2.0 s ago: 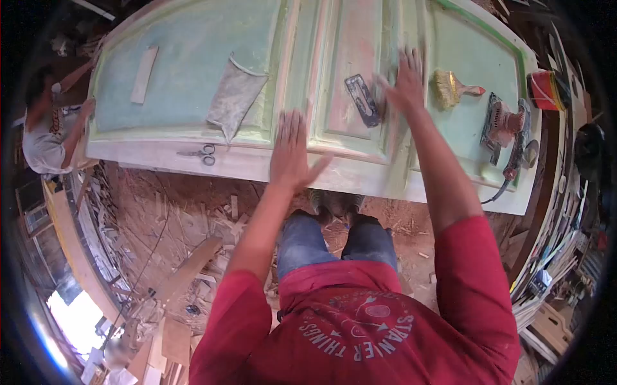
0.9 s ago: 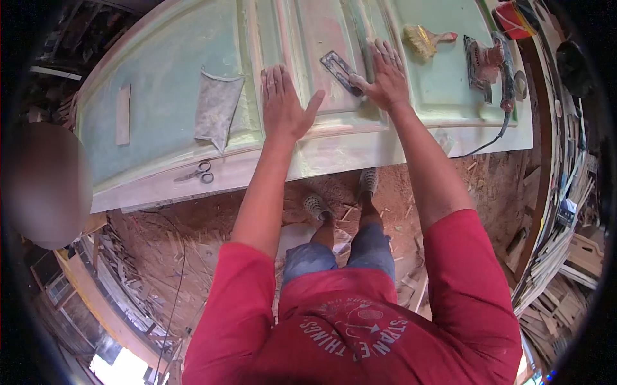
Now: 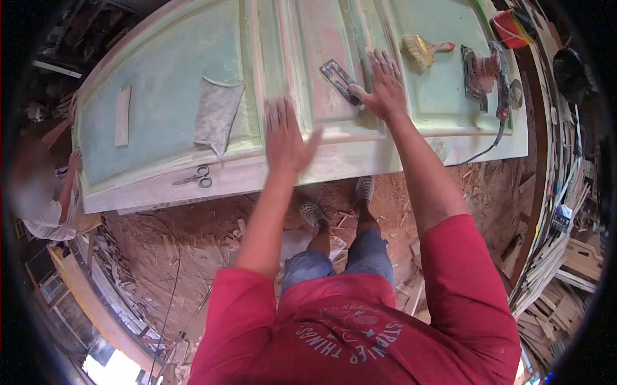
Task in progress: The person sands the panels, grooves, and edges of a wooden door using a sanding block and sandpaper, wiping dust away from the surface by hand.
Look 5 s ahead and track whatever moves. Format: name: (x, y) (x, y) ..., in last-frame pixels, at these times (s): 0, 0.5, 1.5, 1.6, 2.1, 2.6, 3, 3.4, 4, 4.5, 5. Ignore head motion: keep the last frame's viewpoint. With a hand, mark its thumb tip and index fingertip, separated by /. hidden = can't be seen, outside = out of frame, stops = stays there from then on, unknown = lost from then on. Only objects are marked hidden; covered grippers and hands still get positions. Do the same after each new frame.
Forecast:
left hand: (319, 127)/(283, 98) (328, 163)/(289, 131) (319, 119)/(284, 88) (315, 104)/(282, 75) (320, 135)/(284, 104) (325, 155)/(289, 120) (321, 140)/(288, 110) (321, 142)/(286, 111) (319, 121)/(287, 89) (317, 100)/(281, 72) (319, 97)/(280, 70)

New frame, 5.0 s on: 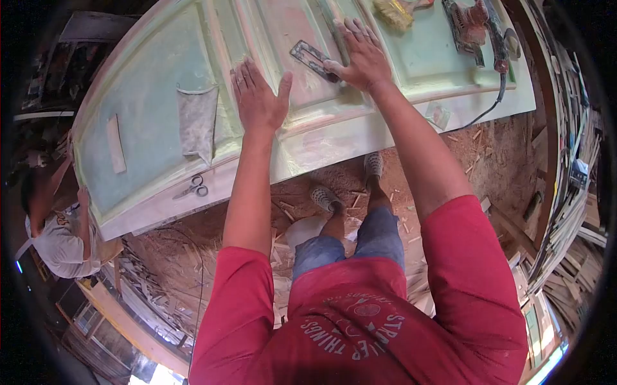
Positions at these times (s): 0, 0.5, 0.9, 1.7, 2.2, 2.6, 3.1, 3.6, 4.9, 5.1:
left hand: (292, 83)/(247, 64) (293, 89)/(247, 69) (288, 82)/(247, 63) (295, 95)/(253, 73) (284, 73)/(245, 54) (290, 86)/(249, 65) (291, 83)/(249, 60) (286, 59)/(242, 42) (294, 110)/(254, 85) (300, 116)/(258, 90)

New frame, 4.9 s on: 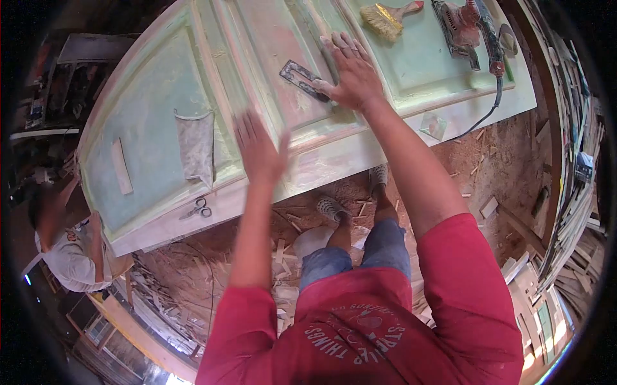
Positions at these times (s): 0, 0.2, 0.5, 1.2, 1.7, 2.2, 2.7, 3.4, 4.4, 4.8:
left hand: (288, 132)/(247, 110) (293, 138)/(251, 115) (268, 78)/(230, 66) (296, 141)/(250, 118) (275, 86)/(232, 70) (270, 64)/(226, 50) (282, 99)/(237, 80) (272, 75)/(230, 61) (291, 121)/(246, 96) (297, 147)/(255, 118)

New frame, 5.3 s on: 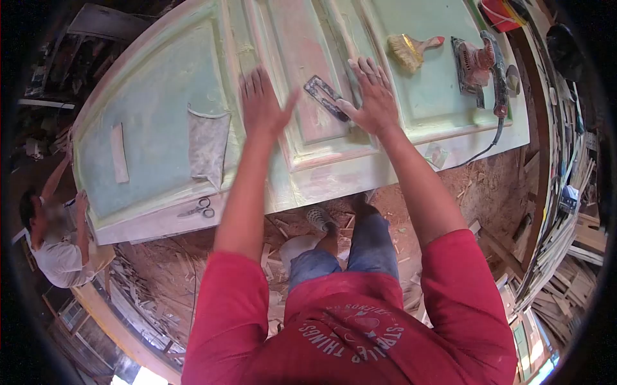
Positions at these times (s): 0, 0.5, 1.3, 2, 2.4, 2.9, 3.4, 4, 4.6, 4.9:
left hand: (298, 92)/(258, 68) (285, 33)/(248, 10) (273, 0)/outside outside (278, 28)/(243, 6) (287, 54)/(248, 31) (275, 16)/(241, 0) (274, 0)/outside (278, 2)/outside (308, 121)/(264, 90)

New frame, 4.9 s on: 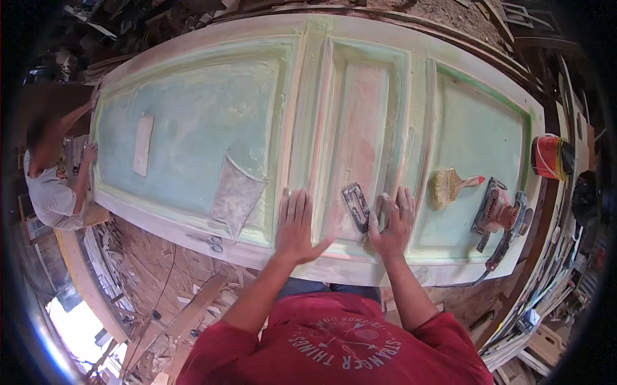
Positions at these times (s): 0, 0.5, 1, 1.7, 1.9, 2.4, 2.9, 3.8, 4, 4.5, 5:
sanding block wrapped in reddish sandpaper: hidden hidden hidden hidden hidden hidden hidden (269, 273) (245, 277) (231, 266) (213, 273)
paintbrush with red-tipped handle: (451, 186) (451, 186) (451, 186) (451, 186) (451, 186) (451, 186) (451, 186) (451, 186) (451, 186) (432, 221) (354, 295)
left hand: (334, 227)/(307, 182) (343, 160)/(313, 117) (352, 121)/(317, 80) unknown
right hand: (377, 214)/(387, 194) (375, 216)/(385, 197) (377, 216)/(385, 197) (379, 217)/(386, 200) (378, 216)/(387, 200) (378, 216)/(386, 200) (377, 217)/(385, 203) (318, 282)/(327, 273) (421, 219)/(440, 217) (420, 222)/(425, 212) (349, 289)/(354, 283)

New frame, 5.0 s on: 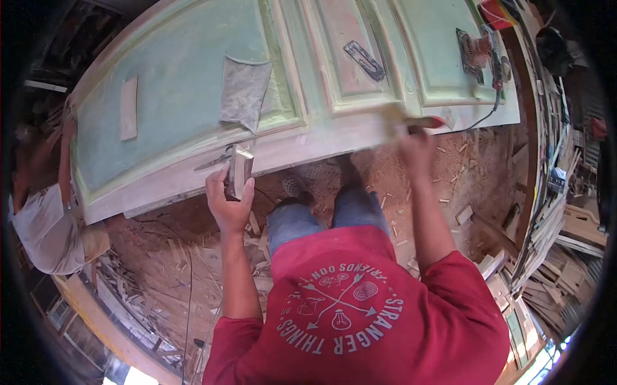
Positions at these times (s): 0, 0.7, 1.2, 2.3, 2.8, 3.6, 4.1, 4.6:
sanding block wrapped in reddish sandpaper: (240, 171) (228, 175) (300, 174) (341, 137) (296, 146) (300, 148) (301, 147) (321, 142)
paintbrush with red-tipped handle: (405, 121) (377, 125) (452, 94) (443, 87) stops
left hand: (250, 180)/(228, 165) (238, 186)/(218, 170) (290, 180)/(295, 165) (261, 147)/(234, 139) (245, 129)/(221, 125) stops
right hand: (397, 119)/(396, 121) (367, 127)/(373, 127) (454, 93)/(450, 91) (353, 145)/(342, 134) (318, 147)/(298, 144) (322, 144)/(308, 144) (316, 145)/(305, 143) (339, 141)/(323, 137)

